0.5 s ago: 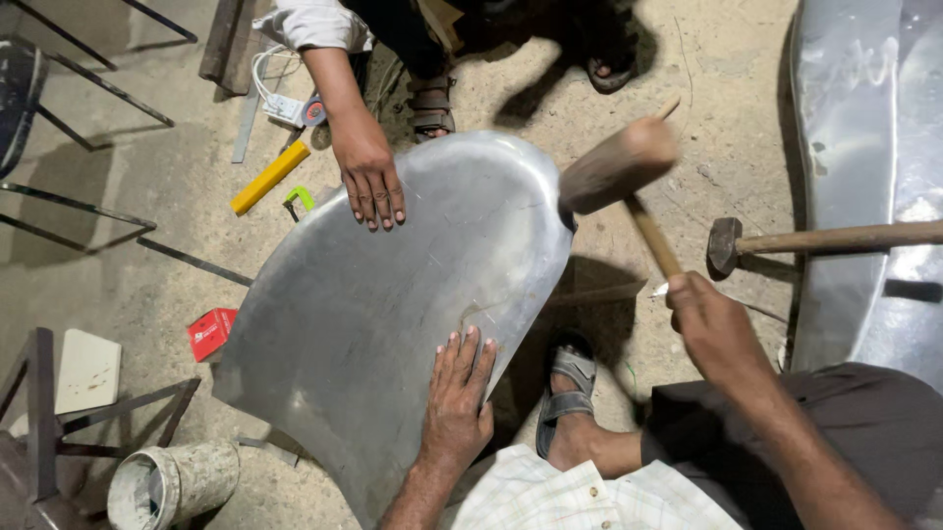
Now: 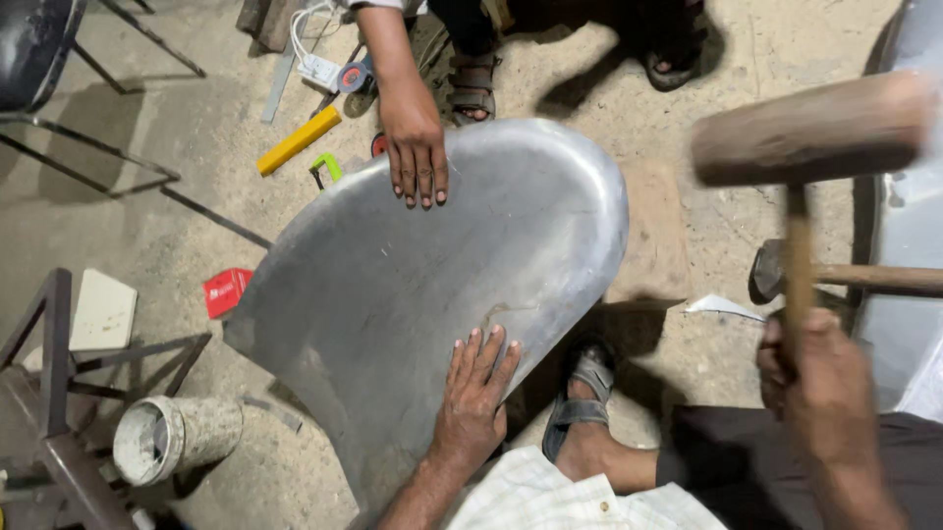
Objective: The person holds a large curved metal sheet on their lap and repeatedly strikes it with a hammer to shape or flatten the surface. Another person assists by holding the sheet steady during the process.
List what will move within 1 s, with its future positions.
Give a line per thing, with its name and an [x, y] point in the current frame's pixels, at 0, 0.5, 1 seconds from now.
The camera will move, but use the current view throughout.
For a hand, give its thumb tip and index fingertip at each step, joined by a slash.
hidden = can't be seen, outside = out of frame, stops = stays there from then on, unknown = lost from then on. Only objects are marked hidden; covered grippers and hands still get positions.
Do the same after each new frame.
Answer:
wooden mallet: [802, 159] [862, 167] [928, 243]
left hand: [490, 397]/[516, 343] [501, 387]/[529, 341] [499, 367]/[524, 313]
right hand: [815, 323]/[764, 355] [839, 332]/[797, 350] [814, 360]/[760, 371]

